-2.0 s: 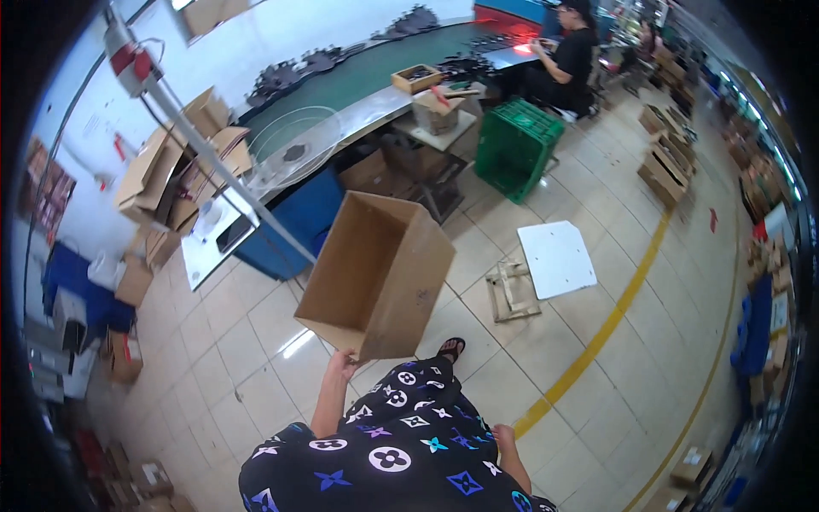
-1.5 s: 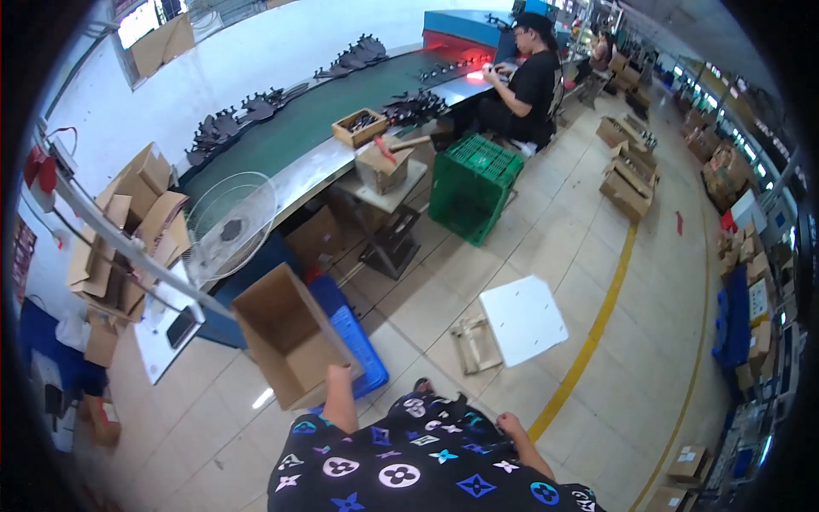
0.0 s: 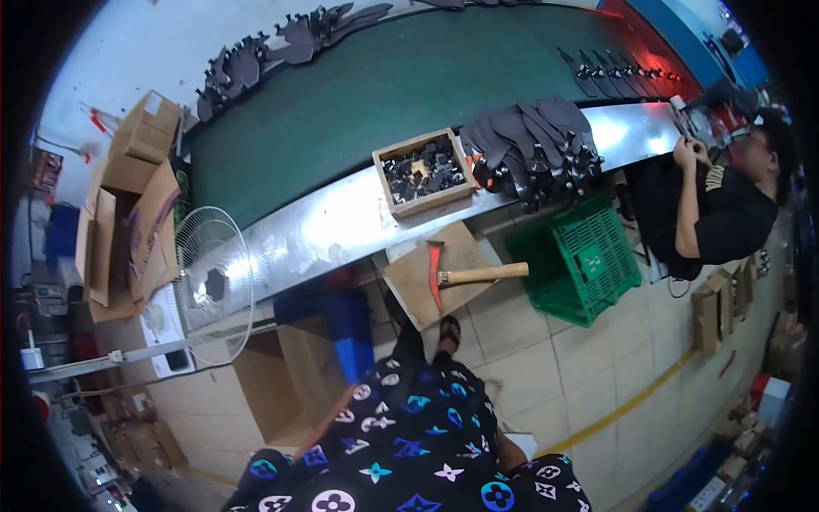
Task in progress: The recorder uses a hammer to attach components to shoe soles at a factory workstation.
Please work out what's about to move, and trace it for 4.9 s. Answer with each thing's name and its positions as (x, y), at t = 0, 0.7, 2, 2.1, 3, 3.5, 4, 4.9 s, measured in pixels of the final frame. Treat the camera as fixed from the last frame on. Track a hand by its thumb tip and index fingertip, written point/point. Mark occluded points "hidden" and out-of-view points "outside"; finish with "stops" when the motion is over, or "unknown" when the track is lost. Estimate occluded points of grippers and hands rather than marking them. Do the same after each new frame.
red-headed hammer with wooden handle: (461, 275) (461, 275) (461, 275) (461, 275) (461, 275) (522, 271) (517, 254) (540, 265)
dark heeled shoe sole: hidden hidden hidden hidden (454, 394) (420, 290) (415, 292) (438, 301)
left hand: (355, 381)/(356, 373) (374, 375)/(373, 371) (409, 379)/(405, 376) (404, 384)/(400, 381) (463, 335)/(440, 318) (394, 261)/(396, 246) (377, 262)/(389, 245) (409, 268)/(418, 264)
right hand: (509, 474)/(508, 470) (569, 444)/(567, 442) (556, 288)/(550, 286) (587, 239)/(582, 233) (496, 345)/(482, 329) (503, 300)/(513, 308) (510, 252)/(506, 260) (520, 284)/(520, 285)

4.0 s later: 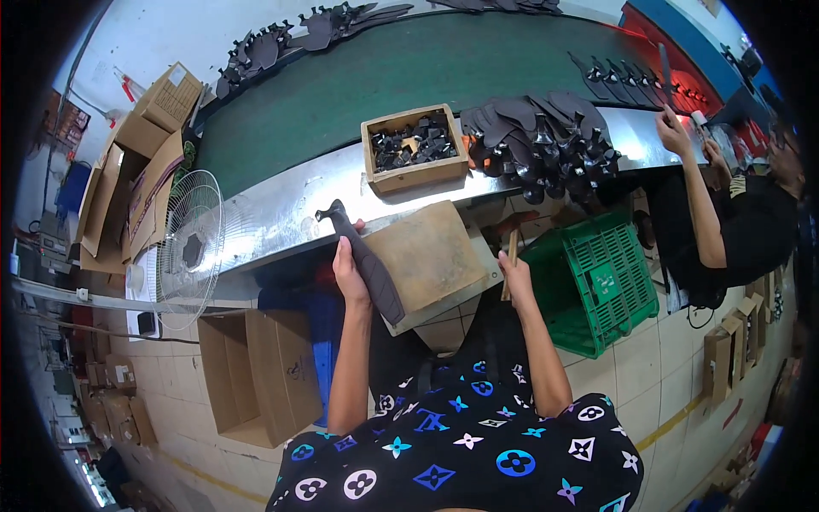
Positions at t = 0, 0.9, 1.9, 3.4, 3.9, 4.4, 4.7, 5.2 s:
red-headed hammer with wooden handle: (512, 256) (536, 266) (500, 231) (575, 314) (569, 192) (503, 178) (465, 165) (417, 203)
dark heeled shoe sole: (367, 265) (394, 279) (389, 253) (425, 288) (425, 288) (425, 288) (422, 281) (436, 292)
small black heel tip: hidden hidden hidden hidden (388, 141) (441, 219) (435, 216) (429, 222)
left hand: (340, 238)/(358, 224) (373, 247)/(388, 246) (359, 219)/(369, 203) (392, 142)/(390, 146) (398, 139)/(373, 109) (433, 227)/(390, 180) (420, 226)/(391, 196) (428, 234)/(420, 216)
right hand: (503, 252)/(499, 262) (511, 285)/(512, 289) (463, 280)/(487, 273) (539, 318)/(535, 314) (528, 217)/(518, 202) (449, 224)/(450, 208) (440, 217)/(439, 208) (431, 225)/(429, 210)

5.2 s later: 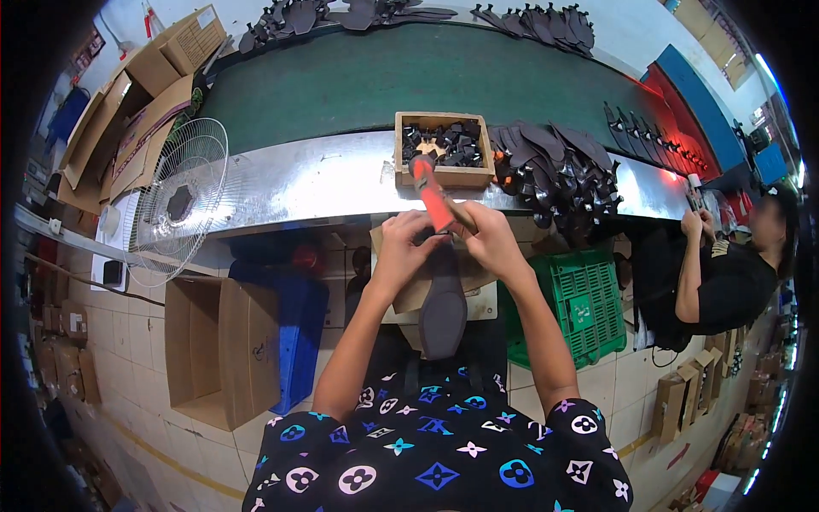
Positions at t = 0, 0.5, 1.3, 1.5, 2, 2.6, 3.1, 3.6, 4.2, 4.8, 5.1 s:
red-headed hammer with wooden handle: (443, 205) (483, 210) (581, 262) (483, 251) (438, 259) (446, 267) stops
dark heeled shoe sole: (443, 294) (443, 296) (444, 296) (444, 295) (468, 397) (462, 458) (461, 463) (479, 414) (353, 308) (185, 173) (185, 173)
dark heeled shoe sole: hidden hidden hidden hidden hidden hidden hidden hidden hidden (500, 114) (294, 182)
small black heel tip: (453, 225) (443, 229) (442, 231) (448, 251) (472, 334) (517, 410) (510, 414) (492, 356) hidden hidden hidden
left hand: (444, 237)/(440, 218) (443, 239)/(441, 223) (445, 255)/(423, 190) (440, 249)/(433, 215) (474, 358)/(461, 368) (497, 429)/(506, 425) (485, 438)/(489, 432) (475, 379)/(471, 360) (331, 233)/(329, 233) (388, 208)/(333, 149) (382, 197)/(355, 166)
right hand: (451, 229)/(452, 214) (480, 254)/(479, 236) (544, 306)/(545, 265) (485, 281)/(493, 265) (468, 276)/(464, 255) (516, 416)/(508, 395) (516, 421)/(502, 390) (474, 373)/(449, 322) (497, 226)/(498, 198) (512, 99)/(505, 89) (426, 276)/(461, 222)

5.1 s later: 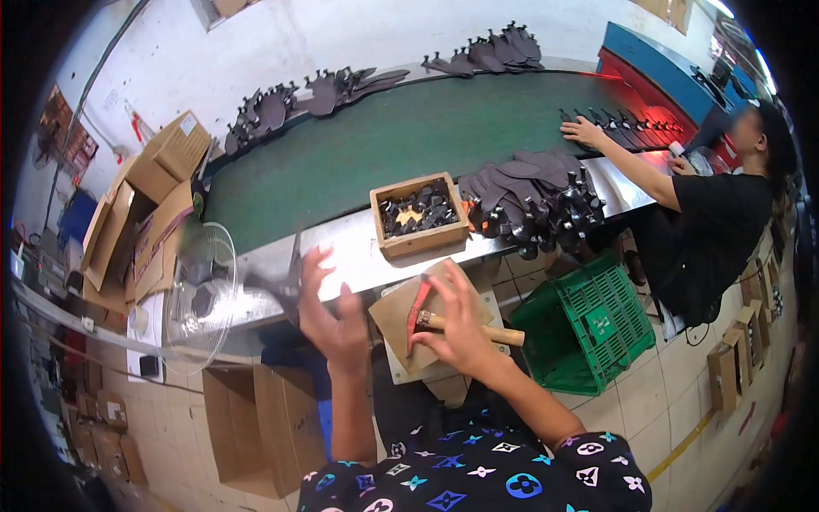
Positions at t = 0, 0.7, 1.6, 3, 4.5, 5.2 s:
red-headed hammer with wooden handle: (435, 321) (464, 320) (572, 373) (535, 285) (496, 265) (433, 274)
dark heeled shoe sole: (279, 282) (262, 220) (435, 315) (447, 351) (452, 341) (455, 345)
left hand: (354, 278)/(324, 258) (283, 223)/(272, 229) (463, 376)/(441, 338) (462, 312)/(431, 268) (440, 292)/(431, 279) (438, 294)/(432, 278)
right hand: (414, 335)/(432, 280) (493, 353)/(505, 346) (535, 352)/(545, 366) (483, 310)/(478, 301) (464, 295)/(463, 288) (456, 288)/(443, 271)

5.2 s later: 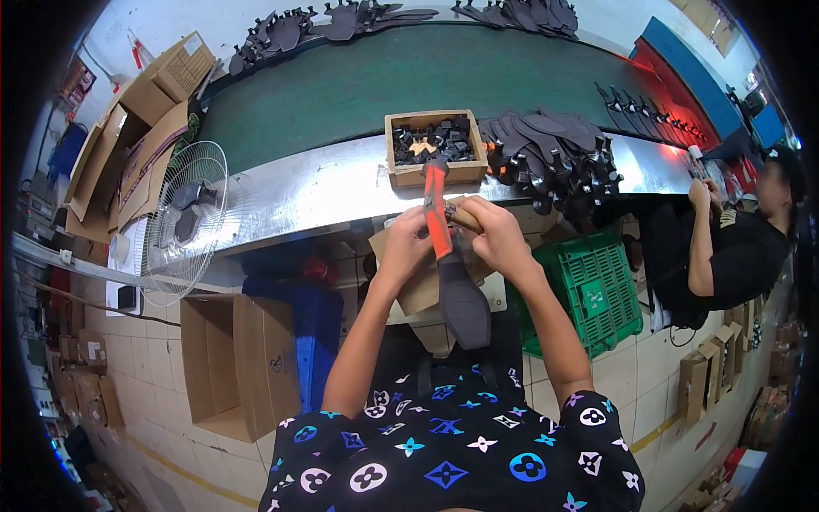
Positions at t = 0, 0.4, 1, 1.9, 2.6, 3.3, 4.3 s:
red-headed hammer with wooden handle: (445, 214) (444, 221) (482, 226) (494, 245) (470, 234) (465, 230) (450, 262)
dark heeled shoe sole: (461, 292) (461, 293) (461, 291) (456, 286) (456, 291) (464, 370) (463, 455)
small black heel tip: hidden hidden hidden (446, 223) (450, 252) (454, 291) (521, 425)
left hand: (449, 234)/(445, 217) (448, 236)/(444, 219) (444, 235)/(447, 220) (449, 240)/(445, 214) (447, 253)/(415, 192) (452, 309)/(458, 298) (500, 441)/(492, 441)
right hand: (470, 231)/(460, 210) (471, 236)/(462, 216) (489, 254)/(490, 234) (482, 264)/(475, 254) (478, 264)/(479, 243) (479, 257)/(481, 231) (526, 433)/(515, 400)

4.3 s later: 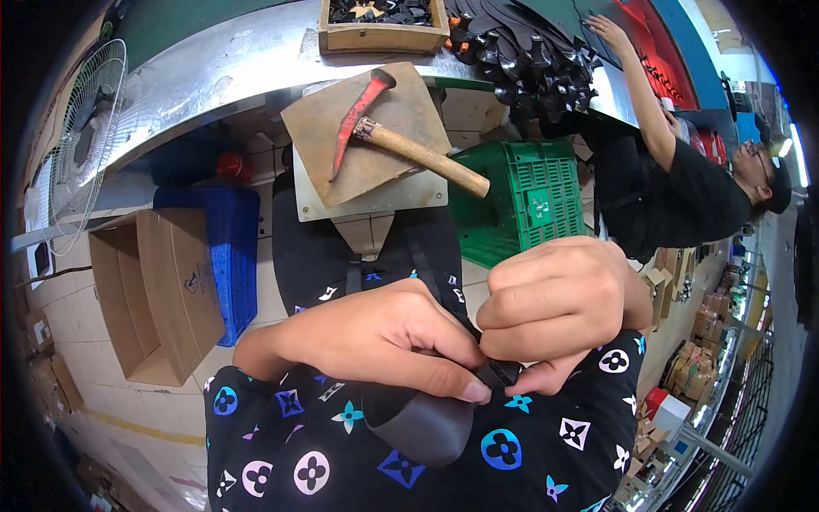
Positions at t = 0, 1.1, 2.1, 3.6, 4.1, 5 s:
red-headed hammer with wooden handle: (388, 137) (388, 137) (392, 150) (561, 133) (438, 51) (450, 70)
dark heeled shoe sole: (425, 416) (227, 120) (71, 146) stops
dark heeled shoe sole: hidden hidden (244, 94) (465, 136) (396, 169) (396, 178)
small black heel tip: hidden hidden hidden (474, 163) (397, 81) (387, 97)
left hand: (476, 398)/(459, 391) (140, 134)/(145, 136) (259, 68)/(198, 54) (450, 176)/(496, 73) (393, 99)/(387, 77) (381, 110)/(383, 91)
right hand: (509, 385)/(494, 338) (493, 75)/(497, 54) (415, 181)/(455, 127) (477, 174)/(465, 139) (411, 91)/(412, 78) (439, 108)/(446, 80)

